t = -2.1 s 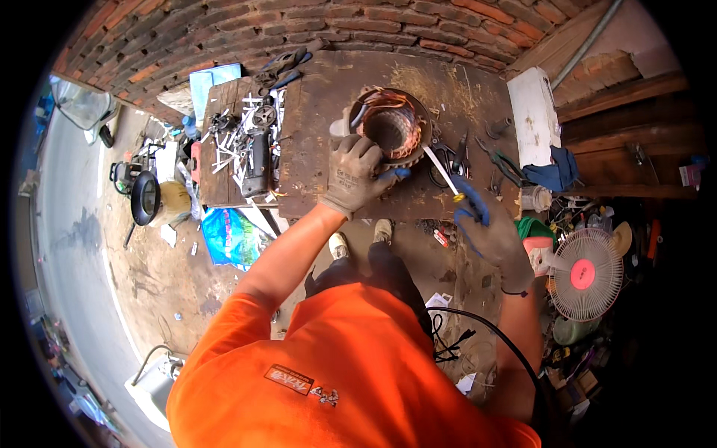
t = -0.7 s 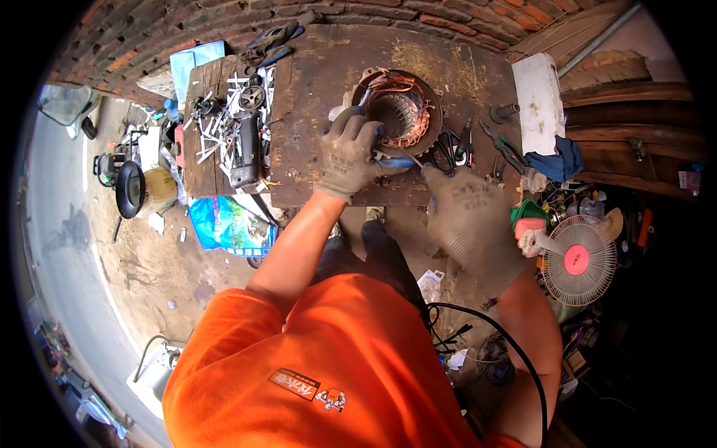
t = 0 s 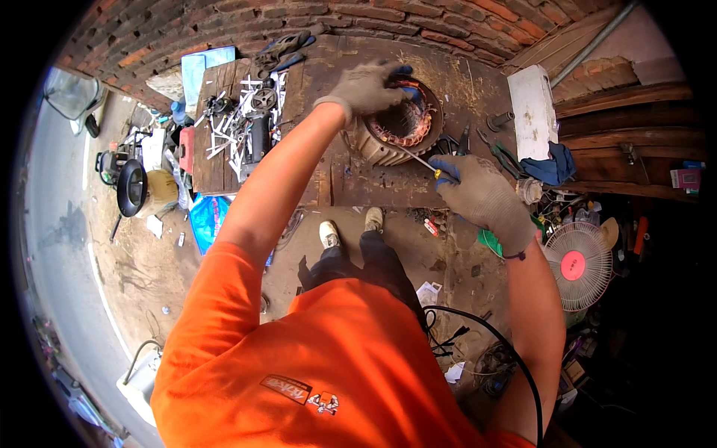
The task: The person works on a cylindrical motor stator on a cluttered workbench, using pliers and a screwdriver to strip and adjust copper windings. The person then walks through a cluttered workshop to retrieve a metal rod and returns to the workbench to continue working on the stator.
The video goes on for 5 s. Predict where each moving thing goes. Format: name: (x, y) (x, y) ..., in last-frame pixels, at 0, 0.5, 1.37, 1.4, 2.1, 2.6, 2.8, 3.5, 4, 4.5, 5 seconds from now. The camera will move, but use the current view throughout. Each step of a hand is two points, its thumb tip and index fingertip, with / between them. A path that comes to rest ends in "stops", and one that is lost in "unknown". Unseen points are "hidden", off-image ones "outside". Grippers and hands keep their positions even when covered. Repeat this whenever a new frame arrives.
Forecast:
yellow and black screwdriver: (432, 170) (421, 167) (420, 173) (421, 173) (403, 163) (426, 185) (433, 178) (409, 159) (432, 176) (421, 160) (434, 160)
left hand: (402, 90)/(398, 65) (401, 85)/(405, 73) (385, 82)/(383, 68) (385, 82)/(383, 68) (389, 84)/(385, 71) (382, 108)/(396, 94) (377, 129)/(391, 121) (390, 120)/(392, 110) (393, 115)/(390, 108) (388, 121)/(392, 114) (399, 130)/(395, 122)
right hand: (445, 183)/(444, 163) (429, 180)/(431, 157) (425, 187)/(430, 158) (426, 189)/(430, 160) (392, 196)/(409, 164) (426, 202)/(432, 177) (441, 192)/(443, 171) (402, 191)/(419, 161) (436, 189)/(439, 173) (425, 169)/(420, 159) (438, 175)/(435, 160)

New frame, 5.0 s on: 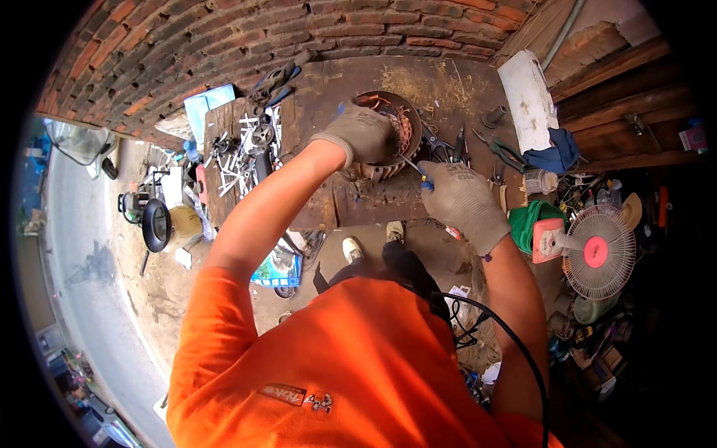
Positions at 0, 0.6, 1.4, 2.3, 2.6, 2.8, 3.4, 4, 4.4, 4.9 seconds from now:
yellow and black screwdriver: (421, 174) (406, 170) (485, 153) stops
large black loop-handled scissors: (438, 147) (438, 147) (432, 139) (447, 147) (445, 146) (457, 172) (407, 167) (402, 156) (405, 158) (408, 168)
left hand: (386, 149)/(383, 140) (382, 145)/(382, 135) (376, 164)/(371, 148) (388, 187)/(386, 159) (390, 186)/(386, 156) (390, 187)/(388, 152) (388, 184)/(385, 156) (390, 183)/(388, 156) stops
right hand: (427, 188)/(423, 172) (422, 193)/(422, 179) (436, 166)/(436, 148) (445, 157)/(448, 146) (450, 154)/(442, 156) (454, 177)/(450, 184) (414, 184)/(399, 194) (410, 166)/(395, 179) (404, 170)/(406, 181) (407, 182)/(406, 183)

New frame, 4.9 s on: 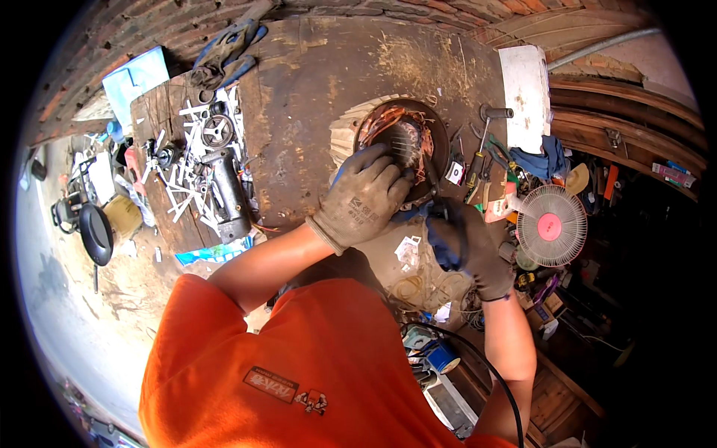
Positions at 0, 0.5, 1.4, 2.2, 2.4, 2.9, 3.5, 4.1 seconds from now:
large black loop-handled scissors: (441, 213) (438, 230) (441, 196) (447, 186) (464, 181) (448, 155) stops
left hand: (407, 206)/(408, 176) (402, 215)/(405, 188) (403, 207)/(400, 174) (400, 205)/(394, 177) (407, 206)/(395, 178) (403, 182)/(398, 165) (400, 187)/(391, 166) (398, 175)/(392, 160)
right hand: (431, 219)/(424, 212) (427, 231)/(431, 215) (445, 199)/(448, 187) (446, 189)/(452, 179) (455, 189)/(457, 179) (450, 150)/(462, 143) (420, 145)/(425, 135) (478, 141)/(488, 131)

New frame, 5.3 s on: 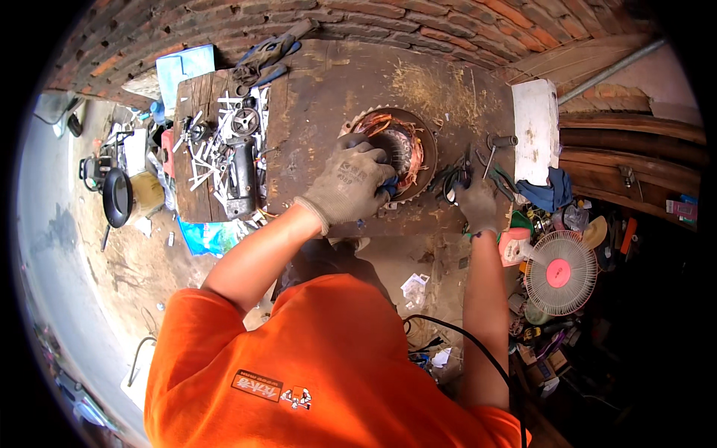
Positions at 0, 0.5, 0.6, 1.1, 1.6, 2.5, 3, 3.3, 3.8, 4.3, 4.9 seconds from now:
large black loop-handled scissors: (450, 177) (487, 180) (482, 201) (430, 222) (429, 217) (457, 168) stops
left hand: (381, 191)/(387, 177) (384, 198)/(387, 181) (387, 200)/(387, 184) (397, 207)/(388, 185) (386, 205)/(395, 185) (387, 190)/(385, 176) (390, 191)/(385, 179) (391, 191)/(386, 180) (391, 187)/(394, 170) (396, 188)/(389, 173) (397, 188)/(387, 176)
right hand: (461, 181)/(475, 169) (473, 193)/(479, 176) (471, 218)/(459, 205) (441, 226)/(406, 231) (415, 224)/(403, 216) (451, 171)/(466, 159) (420, 182)/(428, 174) (467, 162)/(473, 160) (427, 170)/(433, 150) (436, 156)/(437, 132) (434, 141)/(441, 133)

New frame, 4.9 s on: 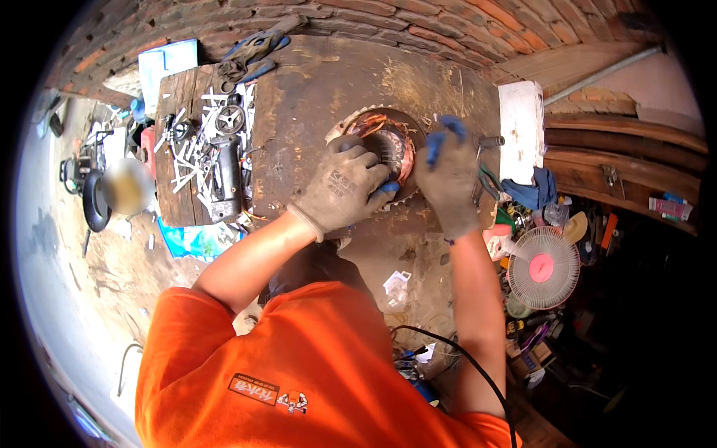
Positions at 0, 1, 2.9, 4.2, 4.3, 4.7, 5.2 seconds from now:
motor stator with copper windings: (379, 151) (381, 153) (398, 171) (382, 159) (382, 159) (384, 158) (395, 164)
left hand: (391, 190)/(381, 177) (394, 188)/(383, 177) (417, 151)/(409, 129) (278, 177)/(272, 182) (279, 187)/(271, 181) (385, 197)/(355, 189) (374, 184)/(353, 180)
right hand: (428, 144)/(435, 135) (415, 143)/(413, 131) (445, 199)/(442, 185) (450, 191)/(446, 180) (444, 189)/(441, 174) (440, 183)/(436, 165) (452, 167)/(461, 159)

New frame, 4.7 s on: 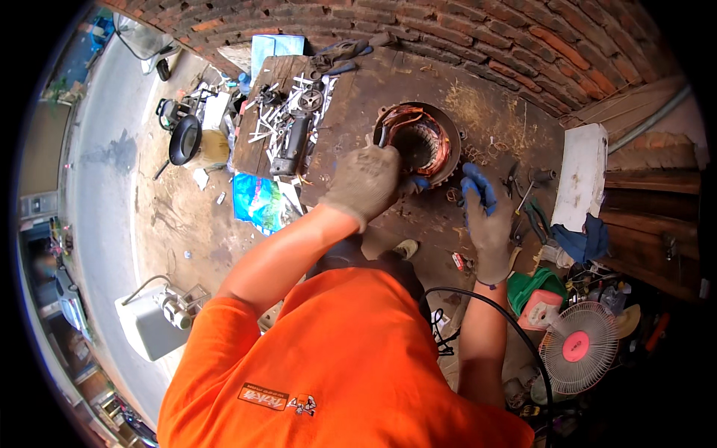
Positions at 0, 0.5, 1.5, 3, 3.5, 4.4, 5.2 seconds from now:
large black loop-handled scissors: (488, 192) (486, 191) (414, 199) (406, 192) (400, 180) (389, 184) (396, 185)
left hand: (412, 184)/(387, 170) (397, 160)/(383, 156) (368, 178)/(358, 144) (369, 178)/(362, 150) (368, 178)/(359, 147) (367, 175)/(363, 148) (367, 172)/(366, 143)
right hand: (470, 187)/(471, 170) (501, 194)/(513, 190) (410, 216)/(400, 215) (399, 199)/(386, 199) (389, 185)/(373, 192) (377, 184)/(370, 188) (379, 182)/(367, 183)

